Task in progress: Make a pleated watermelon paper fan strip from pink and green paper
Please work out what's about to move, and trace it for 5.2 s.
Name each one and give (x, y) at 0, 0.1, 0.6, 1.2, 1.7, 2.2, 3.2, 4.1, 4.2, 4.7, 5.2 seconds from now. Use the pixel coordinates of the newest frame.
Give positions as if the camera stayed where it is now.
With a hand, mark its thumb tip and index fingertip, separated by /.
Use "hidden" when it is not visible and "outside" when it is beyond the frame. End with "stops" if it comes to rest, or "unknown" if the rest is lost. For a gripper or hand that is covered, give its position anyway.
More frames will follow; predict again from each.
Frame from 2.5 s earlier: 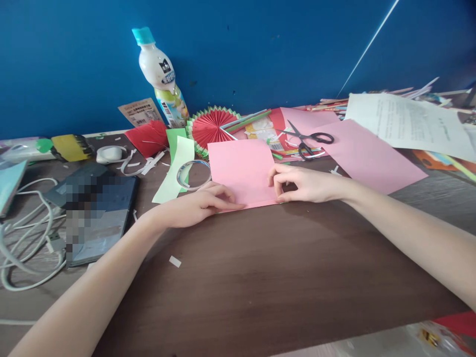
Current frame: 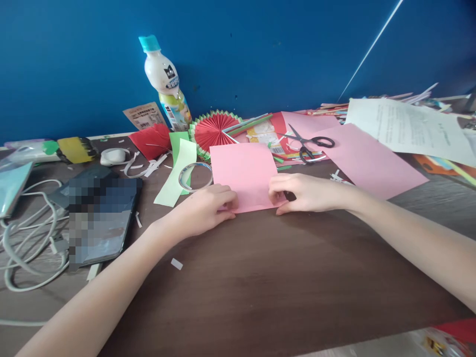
pink paper sheet with green borders: (245, 177) (245, 176) (243, 178) (266, 210) (269, 253) (262, 251) stops
left hand: (231, 213)/(231, 213) (231, 212)/(231, 212) (228, 207)/(231, 211) (232, 188)/(234, 191) (230, 189)/(232, 194) (223, 199)/(227, 203) (223, 199)/(240, 200) (227, 202)/(239, 202) (226, 202)/(239, 203) (219, 202)/(238, 203) (229, 216)/(231, 212)
right hand: (276, 212)/(278, 207) (275, 209)/(279, 207) (283, 199)/(278, 204) (275, 174)/(272, 180) (269, 184)/(265, 184) (269, 192)/(265, 198) (278, 190)/(254, 199) (273, 194)/(255, 200) (274, 194)/(255, 199) (274, 194)/(264, 200) (284, 204)/(274, 210)

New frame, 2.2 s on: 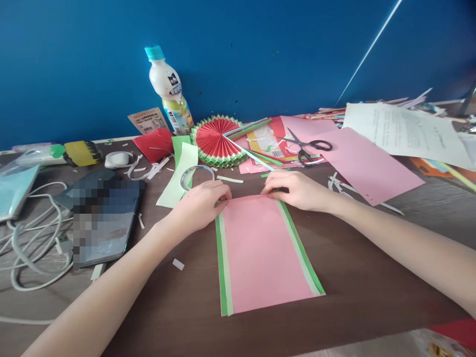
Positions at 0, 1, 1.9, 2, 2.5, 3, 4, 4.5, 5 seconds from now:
left hand: (224, 201)/(227, 204) (224, 201)/(241, 202) (228, 203)/(239, 204) (227, 204)/(239, 204) (220, 204)/(239, 205) (230, 218)/(231, 214) (235, 209)/(242, 208) (246, 200)/(245, 203) (242, 197)/(243, 202)
right hand: (268, 194)/(264, 200) (277, 192)/(254, 201) (272, 196)/(255, 202) (273, 196)/(255, 201) (273, 196)/(263, 202) (283, 205)/(274, 211) (264, 202)/(264, 204) (262, 196)/(253, 198) (265, 196)/(258, 199)

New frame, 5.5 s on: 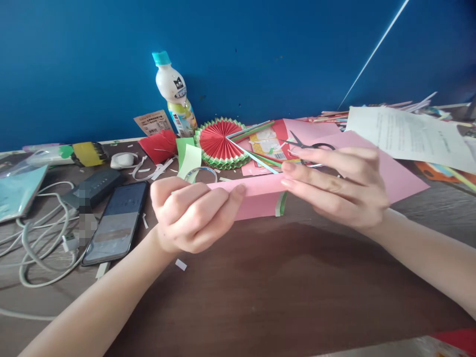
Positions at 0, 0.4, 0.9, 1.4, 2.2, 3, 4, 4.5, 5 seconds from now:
pink paper sheet with green borders: (253, 196) (256, 158) (239, 175) (242, 178) stops
left hand: (226, 193)/(248, 192) (216, 184)/(233, 191) (237, 205)/(236, 209) (243, 209)/(243, 212) (235, 205)/(238, 207) (234, 206)/(248, 208) (229, 208)/(245, 210) stops
right hand: (300, 178)/(279, 189) (299, 178)/(290, 176) (272, 199)/(263, 196) (262, 207)/(259, 209) (262, 201)/(264, 203) (263, 203)/(263, 205) (265, 203)/(250, 210) stops

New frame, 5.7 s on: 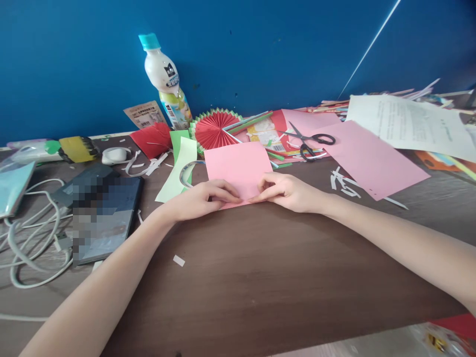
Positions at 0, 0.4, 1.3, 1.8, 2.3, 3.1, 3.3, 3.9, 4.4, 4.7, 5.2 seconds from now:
left hand: (223, 205)/(241, 206) (219, 203)/(229, 207) (224, 198)/(220, 205) (222, 206)/(218, 210) (222, 208)/(215, 210) (219, 207)/(239, 208) (218, 206)/(240, 209) (220, 206)/(240, 210) (220, 205)/(248, 208) (221, 204)/(250, 206) (218, 206)/(242, 210)
right hand: (265, 196)/(249, 205) (264, 197)/(249, 205) (265, 196)/(249, 206) (265, 197)/(250, 206) (265, 197)/(250, 206) (266, 196)/(249, 205) (268, 196)/(254, 204) (270, 195)/(262, 198) (276, 193)/(253, 205) (284, 194)/(251, 206) (273, 195)/(260, 204)

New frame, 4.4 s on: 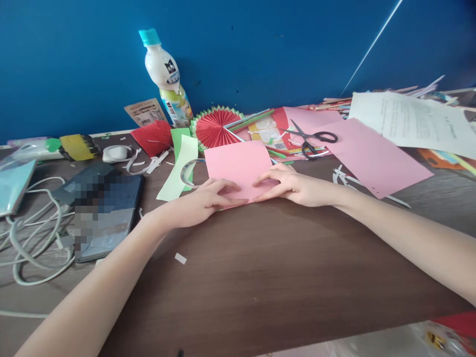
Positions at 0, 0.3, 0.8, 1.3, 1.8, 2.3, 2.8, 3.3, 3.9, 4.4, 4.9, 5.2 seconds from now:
pink paper sheet with green borders: (239, 172) (239, 172) (239, 172) (240, 172) (239, 173) (243, 179) (253, 209) (258, 238) (260, 242) stops
left hand: (221, 203)/(250, 206) (223, 202)/(251, 204) (220, 204)/(243, 208) (214, 207)/(224, 215) (231, 208)/(224, 207) (225, 192)/(226, 196) (226, 179)/(229, 180) (227, 195)/(225, 200) (227, 200)/(234, 202) (230, 197)/(234, 202) (229, 198)/(237, 201) (231, 199)/(241, 200)
right hand: (278, 191)/(254, 203) (286, 192)/(252, 204) (275, 193)/(262, 202) (286, 191)/(275, 197) (272, 199)/(276, 195) (278, 178)/(272, 182) (276, 168)/(272, 167) (271, 190)/(267, 190) (270, 191)/(263, 197) (276, 190)/(263, 195) (278, 190)/(258, 195) (279, 192)/(254, 198)

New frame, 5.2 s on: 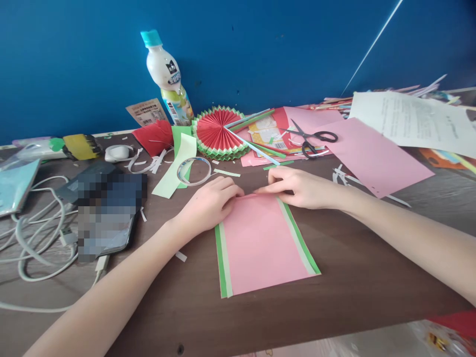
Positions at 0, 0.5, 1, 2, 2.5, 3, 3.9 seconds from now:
left hand: (230, 198)/(241, 199) (239, 198)/(243, 202) (239, 201)/(239, 204) (218, 202)/(223, 207) (206, 201)/(223, 207) (228, 200)/(225, 204) (229, 207)/(238, 205)
right hand: (278, 191)/(254, 197) (278, 191)/(252, 201) (272, 194)/(252, 200) (277, 190)/(253, 199) (287, 188)/(257, 200) (281, 191)/(273, 202) (272, 194)/(271, 196)

